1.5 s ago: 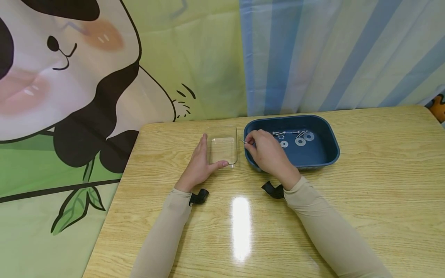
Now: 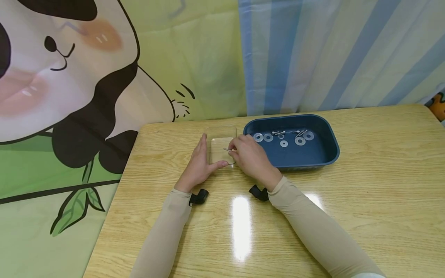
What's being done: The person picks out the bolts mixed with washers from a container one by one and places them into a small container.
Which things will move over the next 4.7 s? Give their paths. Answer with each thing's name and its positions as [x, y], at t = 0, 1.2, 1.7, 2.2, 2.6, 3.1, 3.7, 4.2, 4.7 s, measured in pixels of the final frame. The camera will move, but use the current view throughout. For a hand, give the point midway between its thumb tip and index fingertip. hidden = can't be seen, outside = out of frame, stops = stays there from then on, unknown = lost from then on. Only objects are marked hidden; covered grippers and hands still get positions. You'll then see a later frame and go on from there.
short silver bolt: [228, 150] [212, 158] stops
right hand: [228, 153] [229, 153] [234, 149] [243, 146] [252, 143] [263, 142] [276, 139] [286, 138] [292, 136]

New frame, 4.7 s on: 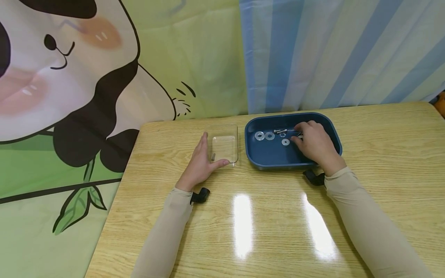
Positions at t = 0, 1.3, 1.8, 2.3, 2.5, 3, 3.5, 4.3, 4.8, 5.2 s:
long silver bolt: hidden [299, 135] [298, 137] [299, 140] [299, 140] [297, 139] [296, 137] [286, 137] [279, 137] [273, 138]
right hand: [293, 134] [300, 134] [299, 138] [303, 140] [304, 140] [304, 139] [301, 137] [289, 137] [282, 138] [276, 138]

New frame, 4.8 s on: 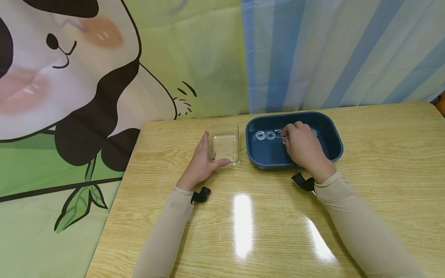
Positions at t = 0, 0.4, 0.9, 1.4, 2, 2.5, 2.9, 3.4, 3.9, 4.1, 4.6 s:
long silver bolt: [280, 137] [274, 138] [265, 139] [258, 141] [251, 143] [242, 144] [236, 147] [231, 149] [229, 150] [229, 152] [229, 157]
right hand: [283, 138] [276, 138] [269, 140] [261, 141] [251, 143] [244, 144] [237, 147] [232, 149] stops

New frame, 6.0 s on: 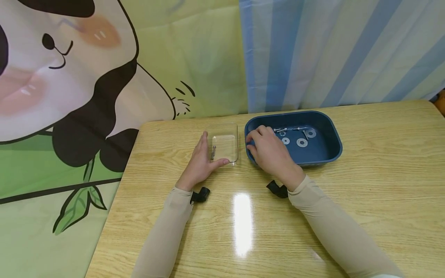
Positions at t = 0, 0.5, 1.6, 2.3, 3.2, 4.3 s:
right hand: [247, 145] [257, 141] [289, 137] [300, 133] [305, 135] [308, 136]

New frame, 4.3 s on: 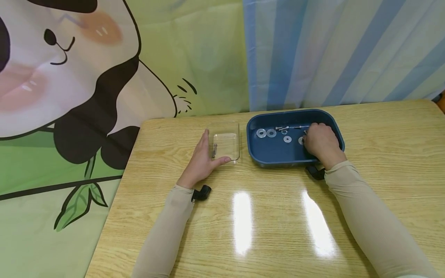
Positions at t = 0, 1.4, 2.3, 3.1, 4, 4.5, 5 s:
silver bolt: [305, 132] [301, 132] [293, 131] [281, 132] [265, 136] [259, 138] [252, 140]
right hand: [310, 134] [305, 133] [297, 133] [283, 135] [268, 139] [261, 140] [252, 143]

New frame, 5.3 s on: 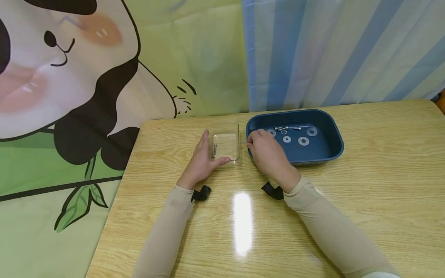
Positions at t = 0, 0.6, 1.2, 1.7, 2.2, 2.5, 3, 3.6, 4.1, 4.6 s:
silver bolt: [246, 143] [238, 145] [230, 146] [228, 148] [230, 154] [231, 159] stops
right hand: [247, 145] [238, 147] [232, 149] [230, 150] [231, 150] [230, 151] [234, 148] [242, 143] [252, 138] [260, 133]

